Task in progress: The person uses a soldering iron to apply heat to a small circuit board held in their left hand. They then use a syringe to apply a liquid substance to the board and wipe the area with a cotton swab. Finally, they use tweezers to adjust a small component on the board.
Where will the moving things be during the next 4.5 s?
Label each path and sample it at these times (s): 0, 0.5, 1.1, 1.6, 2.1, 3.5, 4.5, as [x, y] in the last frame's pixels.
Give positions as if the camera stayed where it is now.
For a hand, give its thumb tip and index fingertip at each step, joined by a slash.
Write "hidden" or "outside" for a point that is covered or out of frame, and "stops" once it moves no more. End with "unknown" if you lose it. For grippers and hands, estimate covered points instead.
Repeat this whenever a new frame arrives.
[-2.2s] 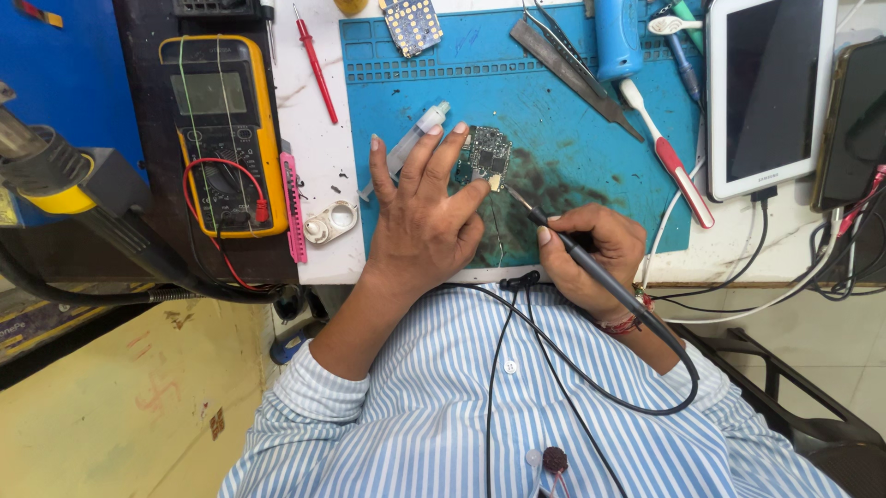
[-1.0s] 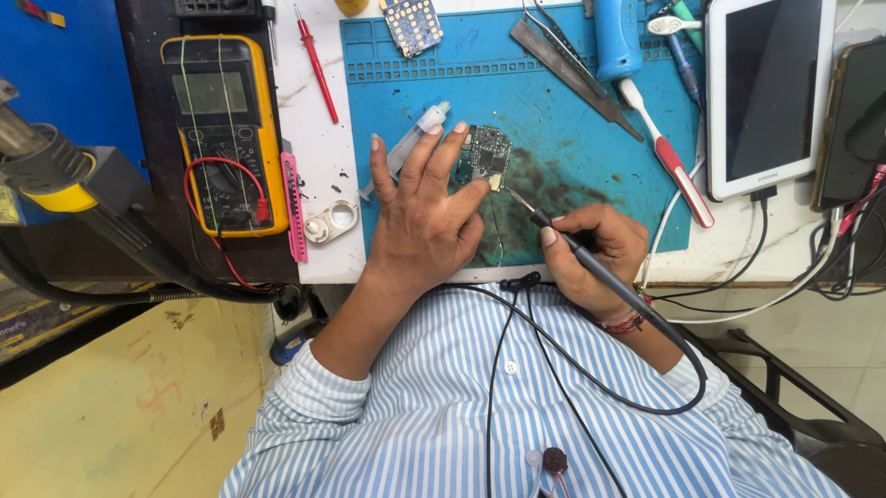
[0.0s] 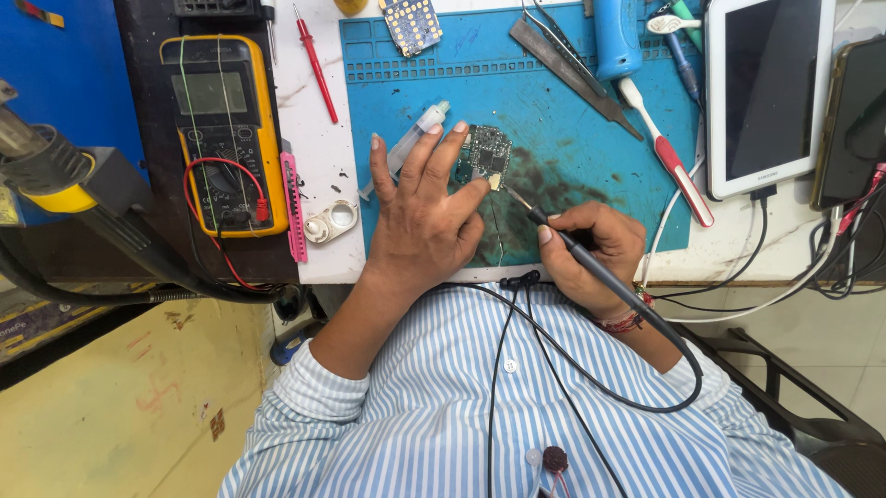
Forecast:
left hand: [475, 208]/[482, 188] [475, 208]/[482, 187] [474, 212]/[487, 138] [496, 206]/[479, 147] [493, 209]/[493, 183] stops
right hand: [546, 227]/[556, 223] [548, 228]/[558, 224] [561, 219]/[574, 211] stops

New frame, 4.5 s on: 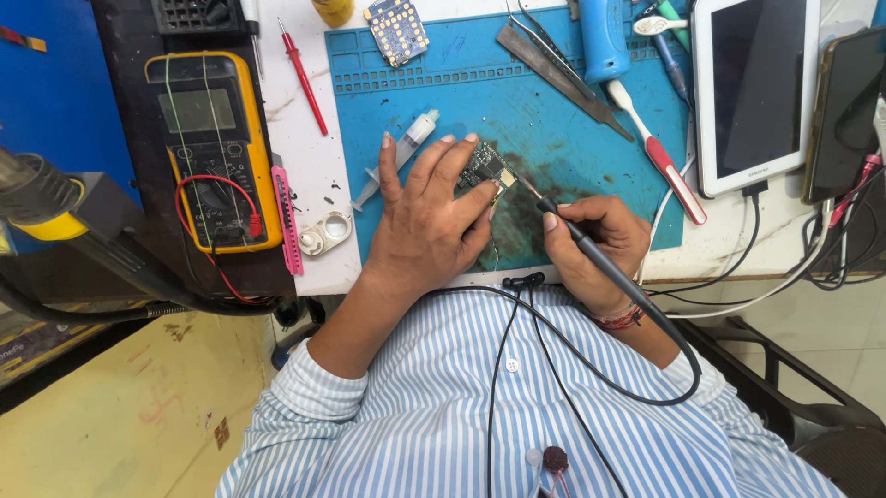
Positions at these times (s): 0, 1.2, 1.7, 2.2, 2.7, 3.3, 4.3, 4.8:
left hand: [490, 212]/[489, 188] [490, 211]/[489, 188] [491, 211]/[489, 187] [490, 211]/[489, 189] [489, 212]/[489, 188] [486, 209]/[489, 184] [351, 313]/[346, 308] [350, 312]/[345, 310]
right hand: [550, 217]/[565, 212] [552, 215]/[566, 212] [551, 216]/[565, 213] [552, 216]/[564, 212] [553, 216]/[566, 212] [567, 200]/[581, 196] unknown

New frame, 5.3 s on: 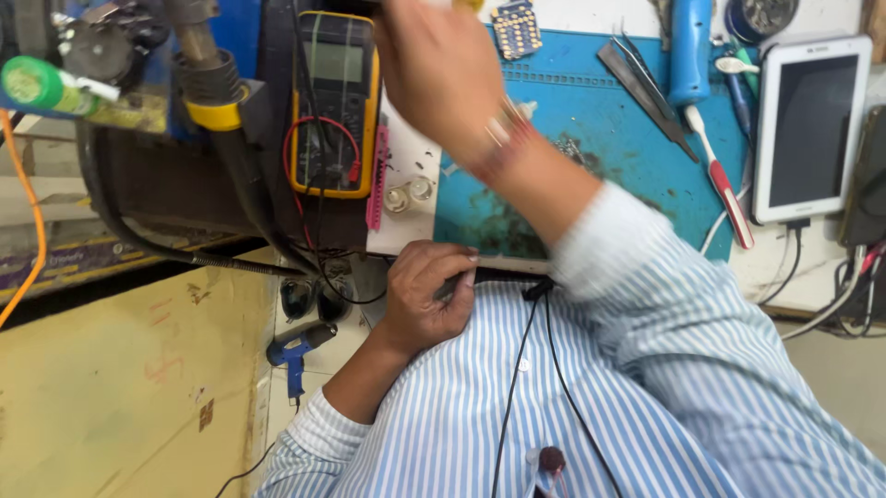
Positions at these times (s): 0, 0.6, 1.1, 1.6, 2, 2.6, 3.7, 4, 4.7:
small green circuit board: [569, 151] [588, 166] [587, 159] [588, 168] [591, 166] [591, 158] [587, 166] [590, 169] [596, 166]
red and white toothbrush: [720, 178] [702, 153] [643, 207] [641, 210] [659, 231] [657, 228] [656, 232] [668, 250] [686, 202]
left hand: [470, 270]/[470, 264] [578, 201]/[560, 145] [578, 191]/[559, 147] [577, 200]/[560, 155] [578, 199]/[561, 151] [576, 193]/[560, 145] [576, 198]/[562, 149] [578, 195]/[571, 145] [581, 204]/[575, 149]

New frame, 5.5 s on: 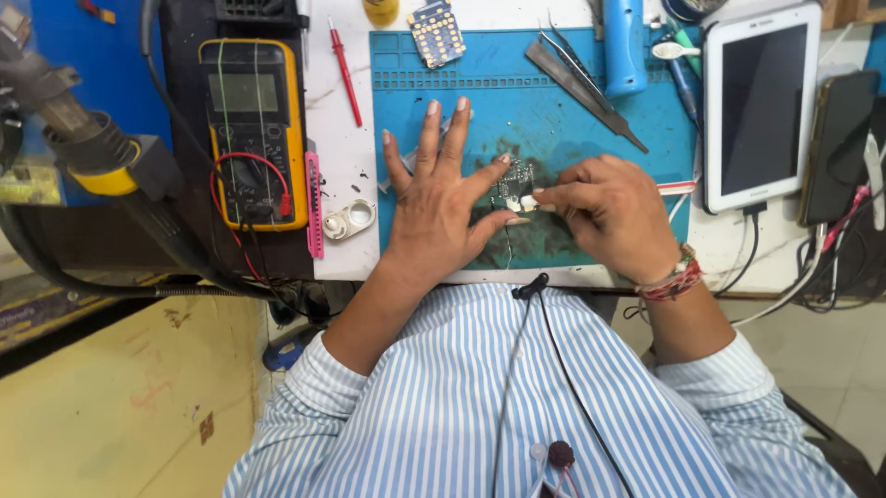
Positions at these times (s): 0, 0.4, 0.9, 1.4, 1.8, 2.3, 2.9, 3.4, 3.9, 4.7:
red and white toothbrush: [609, 195] [583, 196] [591, 198] [610, 201] [583, 192] [581, 201] [578, 194] [582, 205] [587, 221] [583, 216]
right hand: [556, 213]/[531, 198] [539, 214]/[519, 202] [535, 211]/[520, 199] [550, 207]/[533, 196] [530, 204]/[518, 193] [527, 209]/[511, 199] [525, 197]/[516, 189] stops

